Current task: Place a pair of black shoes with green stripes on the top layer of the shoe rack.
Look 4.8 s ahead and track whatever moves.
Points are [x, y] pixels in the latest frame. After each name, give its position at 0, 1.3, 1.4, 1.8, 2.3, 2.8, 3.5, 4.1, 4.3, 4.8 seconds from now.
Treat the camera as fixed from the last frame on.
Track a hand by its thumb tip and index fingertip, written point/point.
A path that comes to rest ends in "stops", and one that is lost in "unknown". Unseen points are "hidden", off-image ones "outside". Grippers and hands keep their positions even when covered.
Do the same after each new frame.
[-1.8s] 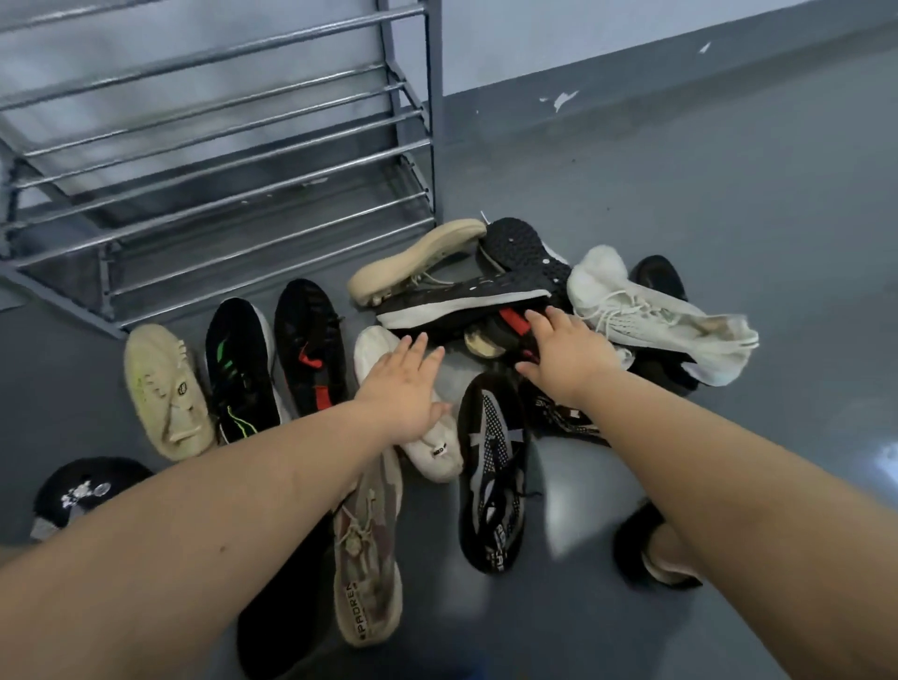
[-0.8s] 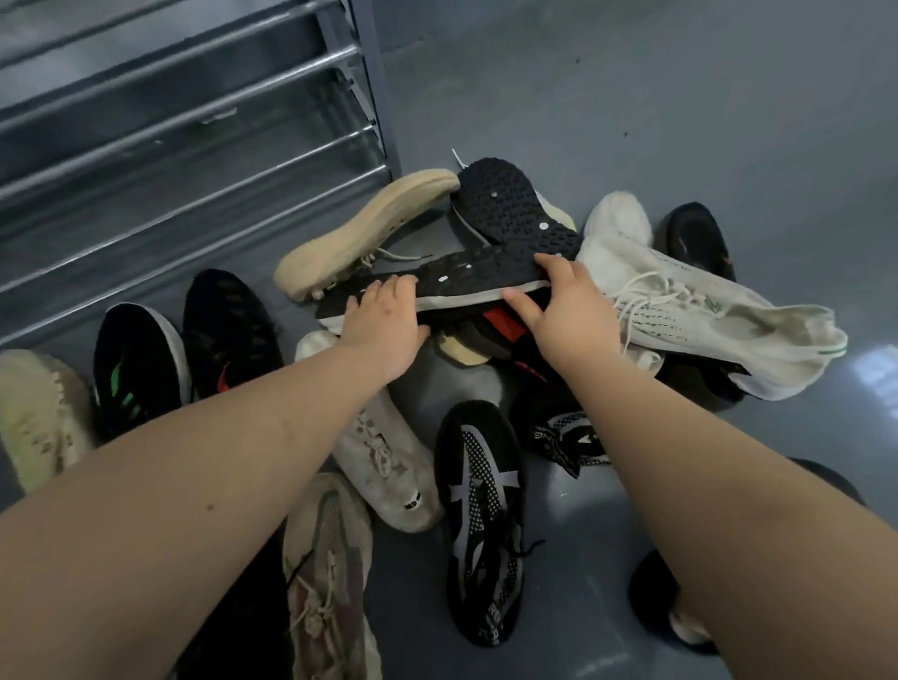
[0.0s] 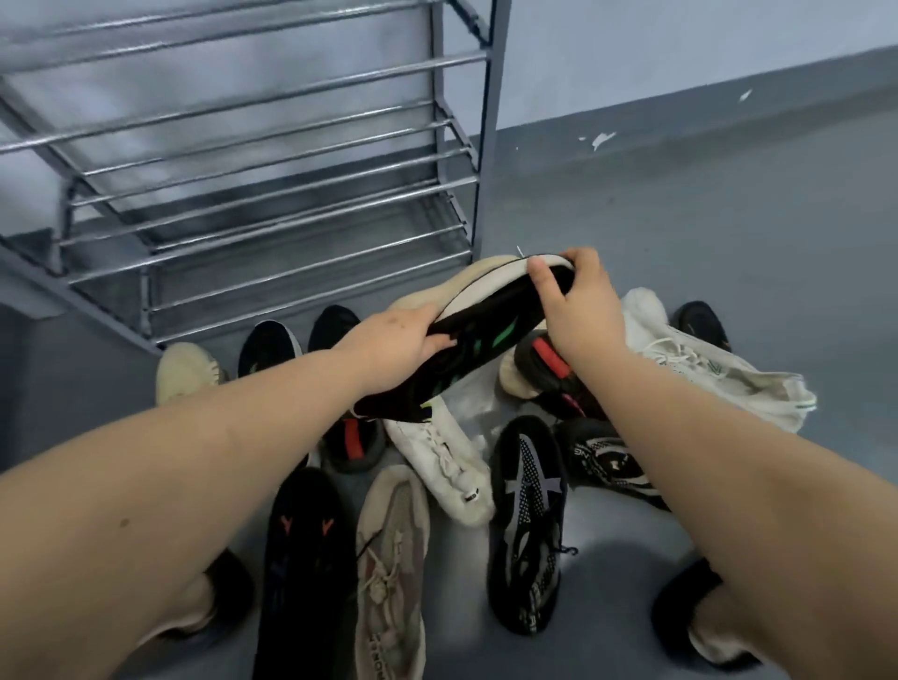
black sneaker with green stripes: [470, 329] [389, 416] [376, 415] [331, 401] [326, 385] [331, 380] [351, 343] [424, 193] [419, 154] outside
black sneaker with green stripes: [269, 353] [269, 353] [269, 353] [269, 353] [269, 353] [274, 397] [281, 354] [313, 205] [284, 165] outside
left hand: [455, 334]/[442, 318] [372, 405]/[399, 416] [354, 396]/[388, 411] [299, 401]/[322, 428] [283, 458]/[287, 470] [291, 437]/[302, 450] [299, 383]/[304, 388] [317, 300]/[322, 278] [277, 263]/[296, 240] [104, 5]/[126, 6]
right hand: [535, 257]/[555, 257] [389, 404]/[395, 436] [360, 441]/[373, 455] [309, 436]/[333, 430] [317, 427]/[345, 411] [335, 407]/[356, 409] [356, 362]/[369, 369] [405, 232]/[444, 242] [394, 200]/[441, 212] outside

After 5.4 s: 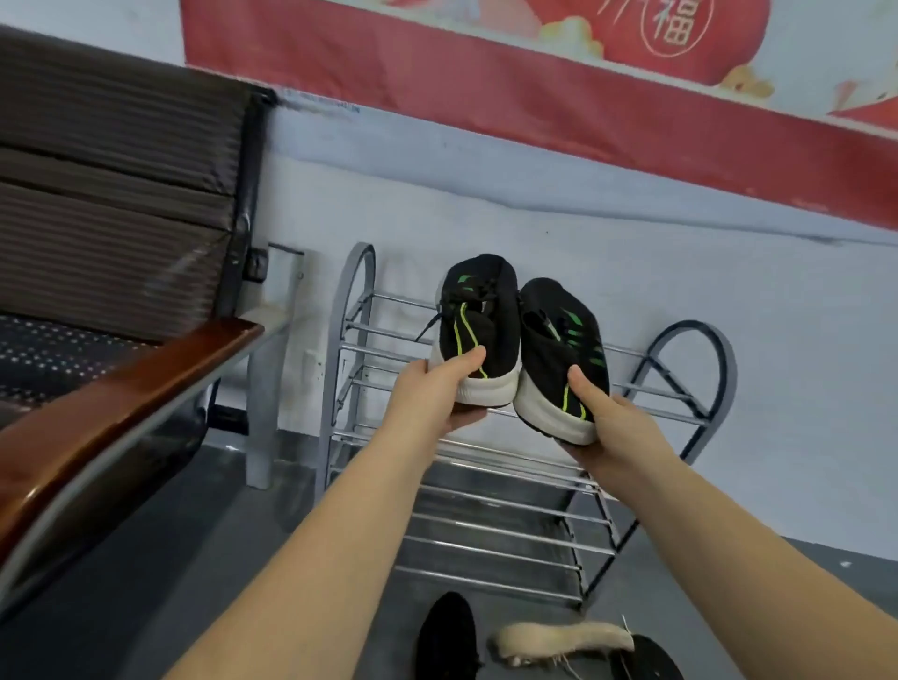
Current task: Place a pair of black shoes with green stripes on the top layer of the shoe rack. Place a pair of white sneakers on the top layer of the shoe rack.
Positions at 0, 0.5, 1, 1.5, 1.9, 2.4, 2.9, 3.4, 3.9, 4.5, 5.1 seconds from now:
black sneaker with green stripes: [561, 358] [480, 341] [471, 335] [467, 334] [469, 336] [467, 338] [463, 332] [463, 332] hidden hidden hidden
black sneaker with green stripes: [478, 328] [418, 323] [417, 330] [410, 327] [414, 326] [407, 324] [410, 310] [410, 310] hidden hidden hidden
left hand: [484, 347]/[472, 356] [405, 321]/[404, 337] [397, 312]/[396, 323] [391, 305]/[383, 327] [391, 308]/[379, 321] [397, 324]/[360, 325] [512, 530]/[479, 461] outside outside outside outside
right hand: [566, 368]/[559, 382] [478, 338]/[476, 351] [472, 330]/[477, 348] [462, 332]/[467, 352] [466, 335]/[470, 353] [487, 332]/[498, 353] [503, 531]/[534, 480] outside outside outside outside

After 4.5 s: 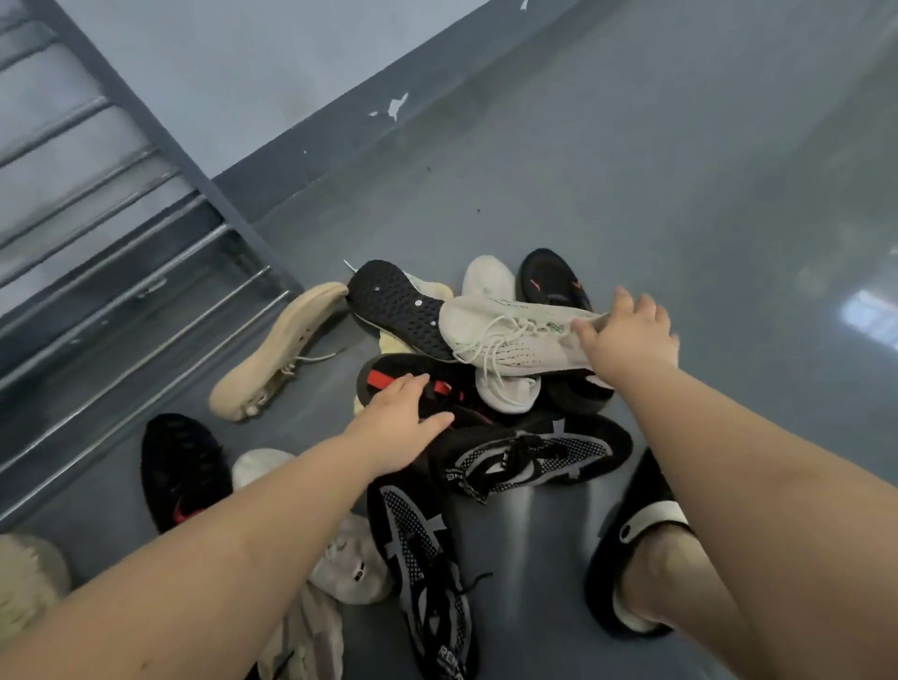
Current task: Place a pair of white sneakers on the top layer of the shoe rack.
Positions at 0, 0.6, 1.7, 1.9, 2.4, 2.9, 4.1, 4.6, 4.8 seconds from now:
white knit sneaker with black sole: [522, 336] [531, 341] [201, 630] [178, 648] [148, 667] [184, 664] [313, 457] [317, 398] [310, 390]
beige lace-up sneaker: [278, 351] [278, 351] [278, 351] [278, 351] [278, 351] [278, 351] [278, 351] [274, 341] [263, 331]
left hand: [451, 411]/[426, 368] [464, 322]/[459, 328] [20, 647]/[77, 635] outside/[146, 630] outside/[210, 677] outside [284, 518]/[288, 486] [290, 467]/[283, 433] [284, 465]/[277, 428]
right hand: [577, 317]/[621, 287] [606, 321]/[622, 323] [243, 574]/[306, 570] [214, 600]/[275, 597] outside outside [292, 522]/[322, 513] [300, 439]/[326, 429] [290, 434]/[317, 422]

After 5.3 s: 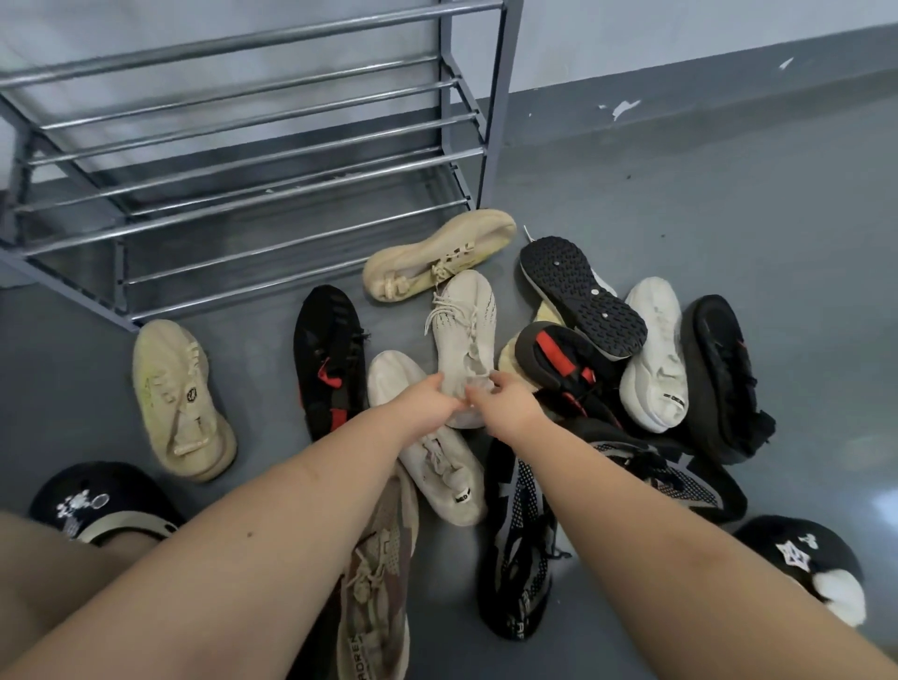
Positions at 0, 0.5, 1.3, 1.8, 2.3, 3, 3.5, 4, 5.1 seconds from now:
white knit sneaker with black sole: [464, 341] [461, 319] [461, 319] [461, 319] [461, 319] [461, 319] [461, 319] [461, 319] [464, 342]
white knit sneaker with black sole: [581, 296] [581, 296] [581, 296] [582, 290] [572, 270] [462, 341] [405, 445] [380, 442] [544, 331]
left hand: [480, 405]/[465, 381] [519, 413]/[517, 354] [600, 349]/[572, 328] [607, 314]/[573, 333] [569, 266]/[592, 300] [396, 389]/[454, 421] [382, 487]/[403, 505] [362, 482]/[383, 489] [505, 362]/[448, 391]
right hand: [465, 384]/[489, 371] [575, 399]/[587, 354] [627, 338]/[656, 321] [621, 320]/[641, 324] [571, 305]/[581, 283] [504, 310]/[433, 341] [385, 450]/[413, 454] [331, 527]/[374, 483] [516, 369]/[555, 356]

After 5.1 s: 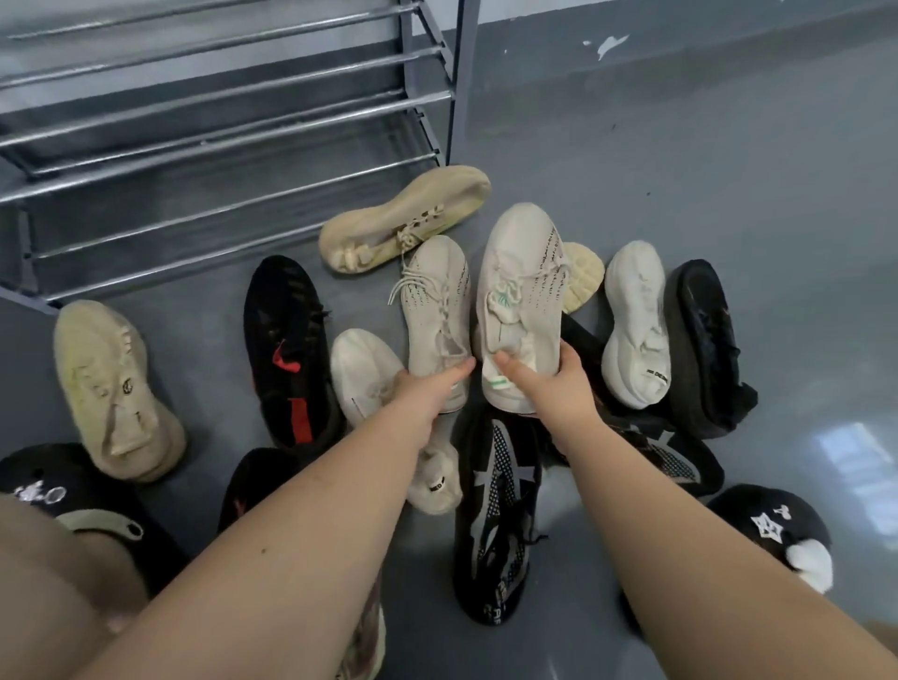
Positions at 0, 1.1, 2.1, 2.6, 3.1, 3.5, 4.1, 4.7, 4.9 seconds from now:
white knit sneaker with black sole: [436, 317] [358, 336] outside outside hidden hidden hidden hidden hidden
white knit sneaker with black sole: [522, 306] [456, 352] [51, 44] outside hidden hidden hidden outside outside
left hand: [480, 344]/[420, 372] [360, 403]/[379, 400] outside/[7, 239] outside unknown
right hand: [492, 353]/[534, 333] [427, 413]/[475, 359] outside/[200, 109] outside/[6, 14] unknown

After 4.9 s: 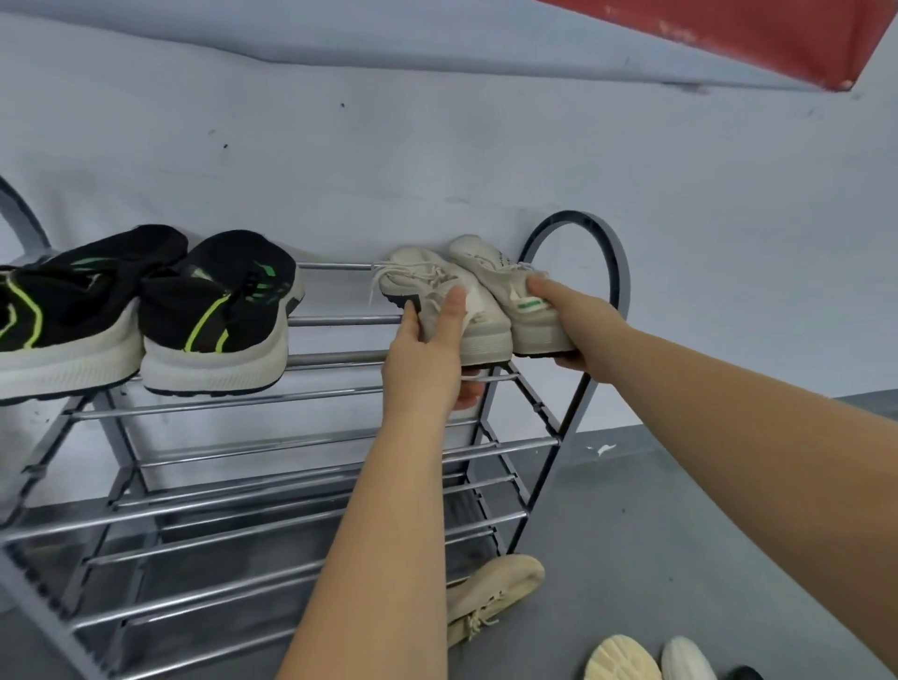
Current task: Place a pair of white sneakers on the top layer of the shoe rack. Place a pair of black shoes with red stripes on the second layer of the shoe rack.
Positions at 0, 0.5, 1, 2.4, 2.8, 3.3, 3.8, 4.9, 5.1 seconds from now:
white knit sneaker with black sole: [512, 294] [539, 312] [539, 312] hidden hidden hidden hidden hidden hidden
left hand: [459, 281]/[432, 297] [524, 351]/[427, 310] outside/[533, 633] outside outside outside outside outside outside
right hand: [525, 280]/[535, 305] [558, 338]/[587, 324] outside/[567, 625] outside outside outside outside outside outside

